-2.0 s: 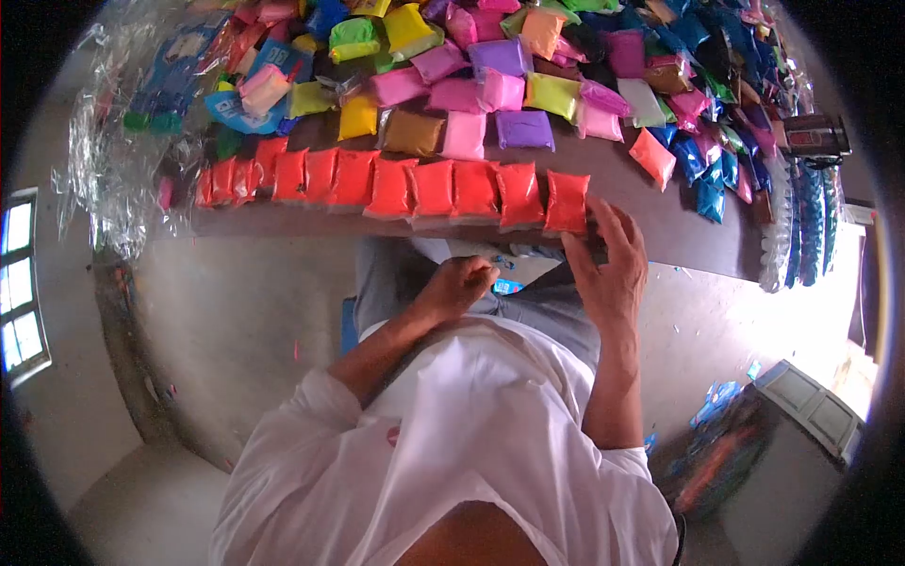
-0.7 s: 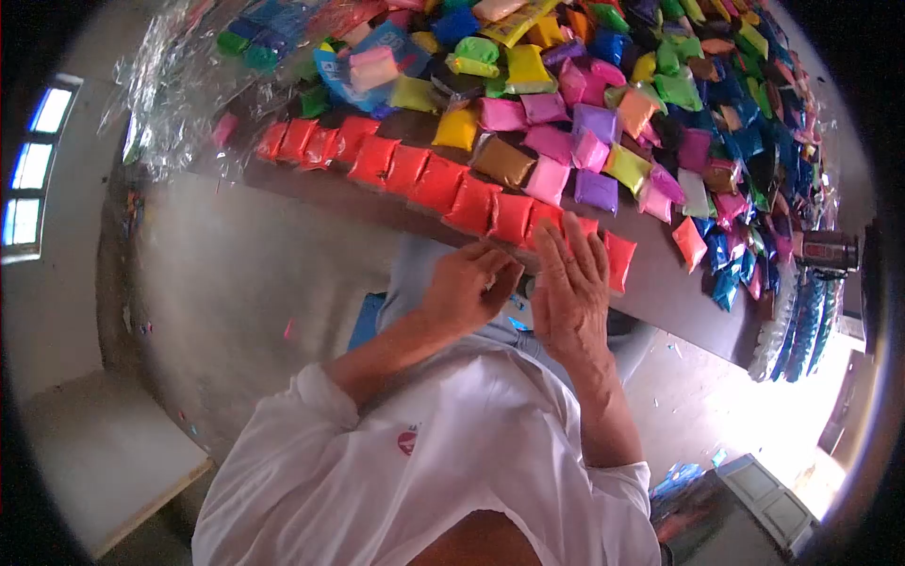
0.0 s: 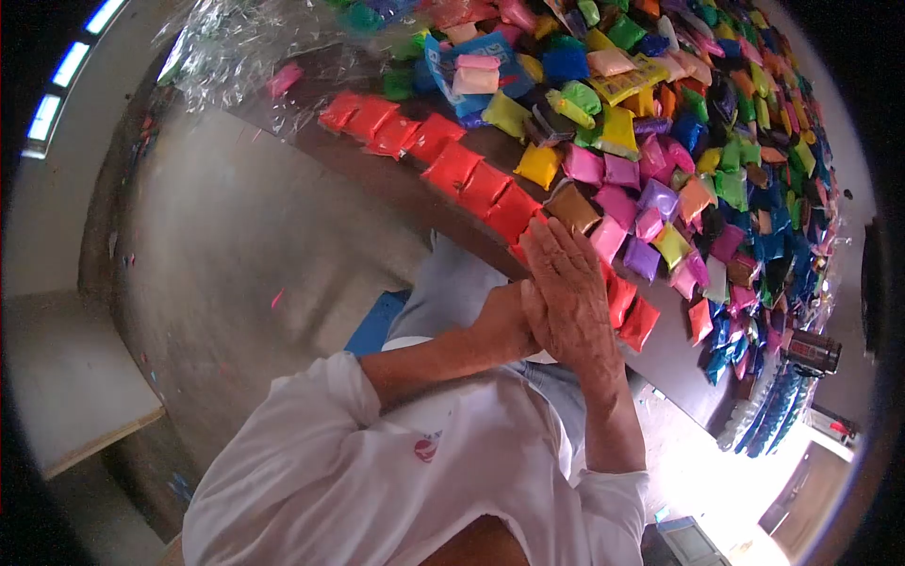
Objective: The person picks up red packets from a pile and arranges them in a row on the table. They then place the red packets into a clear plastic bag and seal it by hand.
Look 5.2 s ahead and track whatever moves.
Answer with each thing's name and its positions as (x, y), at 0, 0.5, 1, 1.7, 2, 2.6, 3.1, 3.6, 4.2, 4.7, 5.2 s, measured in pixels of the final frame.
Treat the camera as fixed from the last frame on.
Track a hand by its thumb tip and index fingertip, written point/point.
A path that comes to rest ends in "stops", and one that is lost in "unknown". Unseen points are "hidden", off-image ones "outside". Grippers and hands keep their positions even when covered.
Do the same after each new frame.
clear plastic bag: hidden hidden hidden hidden hidden hidden hidden hidden outside (662, 1) (693, 241)
crumpled clear plastic bags: hidden hidden hidden hidden hidden hidden hidden hidden outside outside (736, 140)
left hand: (549, 324)/(550, 303) (559, 320)/(562, 307) (561, 328)/(566, 304) (556, 323)/(562, 312) (562, 321)/(557, 319) (548, 356)/(536, 352) (536, 327)/(523, 329) (533, 320)/(517, 326) (520, 311)/(514, 313) (515, 300)/(508, 316) (569, 350)/(553, 360)
right hand: (538, 281)/(535, 236) (504, 243)/(498, 194) (450, 213)/(444, 167) (631, 260)/(635, 231) (660, 345)/(675, 322) (615, 338)/(655, 308) (619, 318)/(658, 291) (595, 190)/(614, 154) outside (721, 85)/(708, 65) (725, 320)/(721, 315)

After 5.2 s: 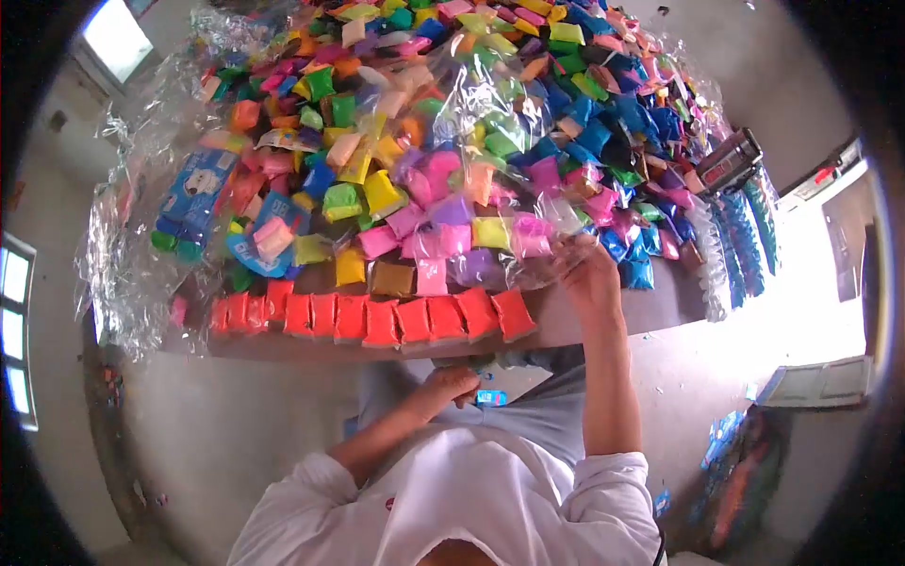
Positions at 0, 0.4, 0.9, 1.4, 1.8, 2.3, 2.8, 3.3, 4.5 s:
clear plastic bag: (502, 212) (501, 215) (497, 229) (494, 223) (513, 236) (515, 240) (506, 228) (501, 224) (510, 276)
crumpled clear plastic bags: (460, 106) (460, 96) (481, 80) (462, 53) (331, 11) (202, 68) (188, 80) (244, 72) hidden
left hand: (473, 375)/(473, 389) (435, 313)/(430, 322) (404, 75)/(382, 76) (381, 70)/(374, 67) (275, 52)/(267, 67) (153, 131)/(157, 143) (146, 130)/(147, 140) (395, 210)/(403, 209) (426, 238)/(429, 258)
right hand: (588, 240)/(580, 240) (591, 230)/(583, 229) (585, 246)/(577, 243) (580, 249)/(575, 248) (597, 255)/(588, 259) (582, 256)/(574, 248) (591, 256)/(578, 253) (586, 261)/(586, 257) (611, 286)/(605, 262)

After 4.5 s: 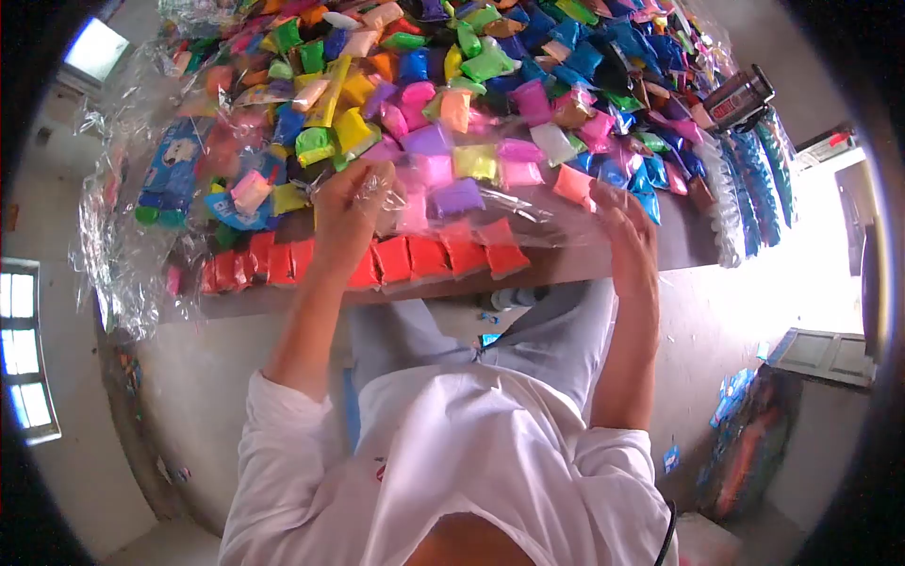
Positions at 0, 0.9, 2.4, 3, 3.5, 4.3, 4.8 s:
clear plastic bag: (488, 202) (498, 214) (486, 189) (487, 205) (494, 206) (502, 199) (518, 180)
left hand: (389, 167)/(396, 189) (408, 175)/(410, 183) (382, 171)/(369, 192) (382, 186)/(381, 200) (391, 183)/(385, 204) (396, 188)/(392, 213) (399, 185)/(393, 218)
right hand: (608, 214)/(601, 189) (601, 205)/(605, 202) (609, 192)/(616, 183) (596, 199)/(604, 204) (604, 201)/(609, 194) (600, 197)/(617, 197) (591, 264)/(616, 248)

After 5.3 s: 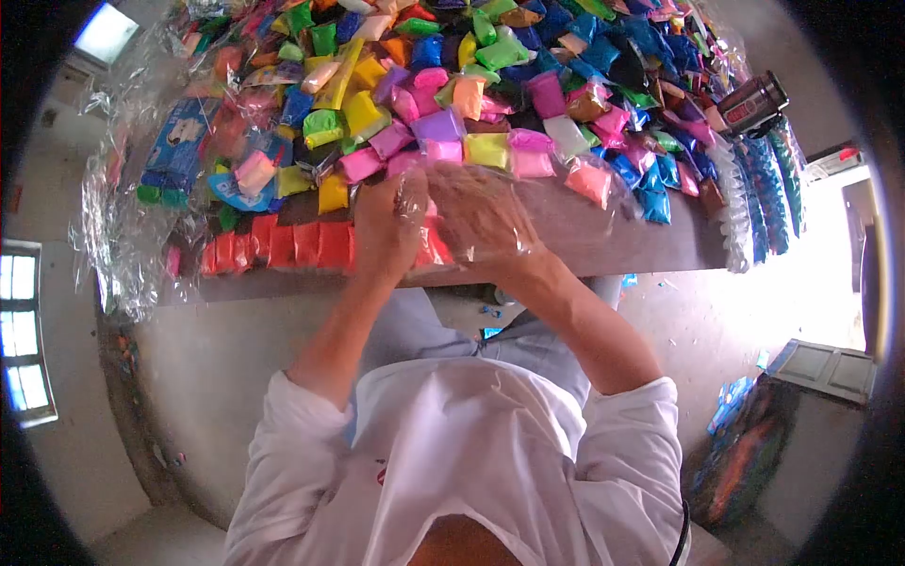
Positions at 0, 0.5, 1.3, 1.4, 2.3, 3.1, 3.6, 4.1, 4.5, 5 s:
clear plastic bag: (516, 209) (522, 215) (511, 186) (513, 179) (499, 182) (502, 181) (502, 183) (502, 178) (497, 167) (493, 175)
red packet: (509, 237) (509, 237) (509, 237) (509, 237) (502, 243) (485, 229) (485, 231) (520, 232) (517, 240) (520, 176)
red packet: (469, 237) (469, 237) (469, 237) (469, 237) (469, 237) (470, 231) (472, 239) (512, 249) (508, 253) (502, 193)
left hand: (424, 179)/(418, 202) (406, 173)/(403, 214) (401, 179)/(384, 214) (394, 179)/(381, 216) (389, 176)/(384, 213) (404, 185)/(388, 212) (395, 175)/(387, 213) (400, 174)/(392, 214) (403, 181)/(390, 217) (414, 184)/(405, 213)
right hand: (444, 219)/(437, 195) (534, 236)/(532, 209) (583, 199)/(578, 186) (585, 223)/(583, 208) (505, 259)/(498, 226) (482, 252)/(469, 209) (490, 249)/(475, 212) (521, 251)/(519, 218) (503, 254)/(512, 217) (495, 181)/(522, 152)

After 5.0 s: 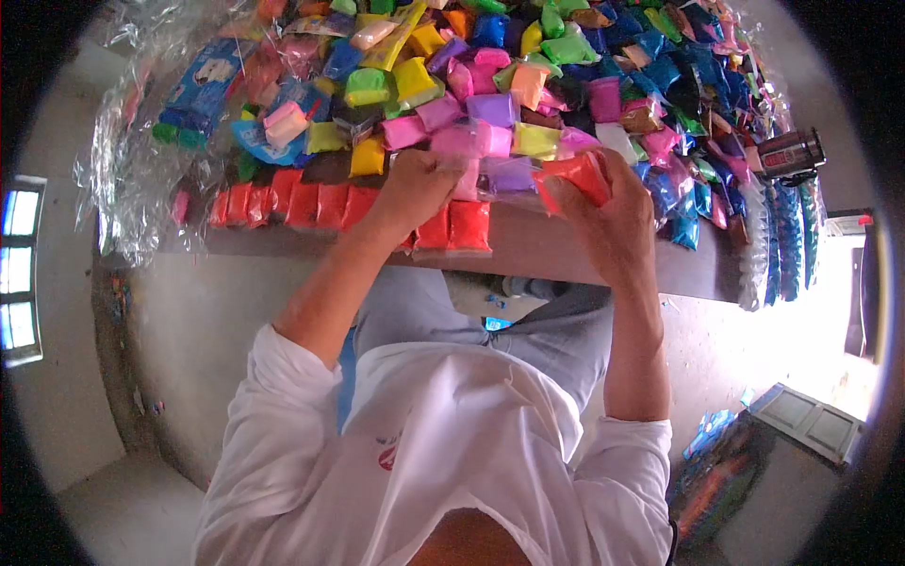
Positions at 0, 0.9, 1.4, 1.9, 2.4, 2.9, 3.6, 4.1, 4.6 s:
clear plastic bag: (544, 170) (591, 201) (595, 204) (605, 204) (623, 218) (623, 239) (631, 247) (629, 242) (628, 240)
red packet: (577, 177) (609, 186) (607, 206) (595, 207) (594, 204) (564, 227) (561, 236) (557, 240) (553, 237)
red packet: (554, 190) (582, 193) (578, 225) (567, 225) (560, 218) (541, 235) (540, 236) (537, 239) (527, 236)
left hand: (463, 163)/(445, 191) (556, 224)/(535, 219) (542, 190)/(499, 213) (562, 185)/(548, 194) (564, 172)/(543, 184) (539, 178)/(526, 199) (541, 176)/(529, 194) (552, 184)/(534, 202) (538, 191)/(517, 205)
right hand: (557, 178)/(585, 154) (593, 186)/(618, 171) (591, 212)/(607, 194) (573, 215)/(596, 200) (571, 211)/(591, 200) (554, 242)/(574, 206) (553, 258)/(564, 220) (550, 255)/(554, 212) (544, 259)/(549, 202)

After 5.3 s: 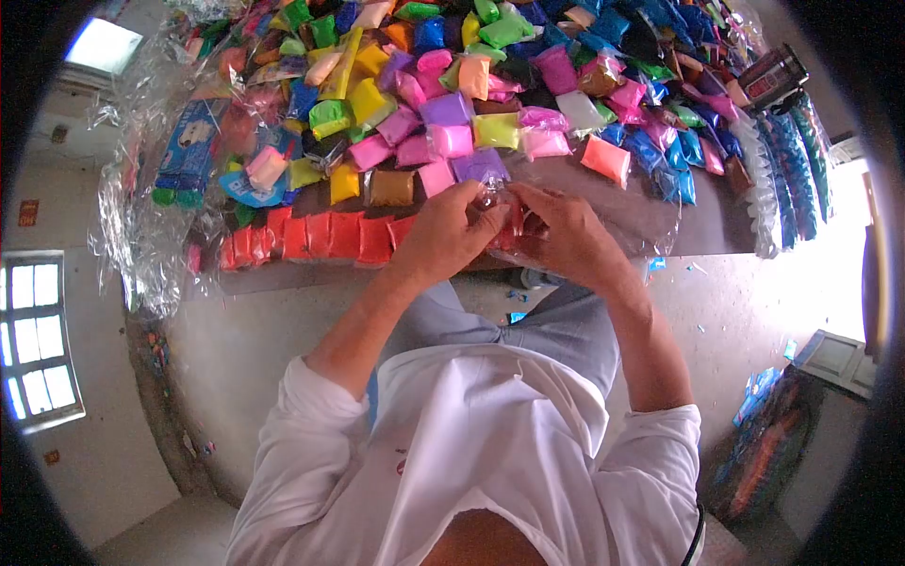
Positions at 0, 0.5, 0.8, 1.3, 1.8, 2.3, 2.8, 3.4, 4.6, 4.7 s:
clear plastic bag: (601, 215) (603, 219) (606, 216) (576, 221) (574, 217) (580, 212) (597, 222) (597, 221) (582, 212) (581, 214)
red packet: (513, 216) (506, 216) (509, 213) (505, 201) (507, 193) (509, 195) (515, 214) (509, 217) (545, 208) (546, 211)
red packet: (501, 229) (492, 219) (495, 211) (497, 206) (497, 204) (497, 203) (497, 201) (492, 201) (526, 207) (526, 209)
pair of red packets: (439, 240) (439, 240) (439, 240) (439, 240) (434, 239) (432, 244) hidden hidden (512, 217) (512, 218)
right hand: (507, 242)/(516, 208) (510, 242)/(511, 211) (518, 229)/(514, 206) (457, 298)/(442, 269) (452, 278)/(436, 256) (456, 278)/(440, 253) (406, 278)/(397, 244) (411, 279)/(396, 251) (541, 236)/(528, 175) (540, 240)/(524, 175)

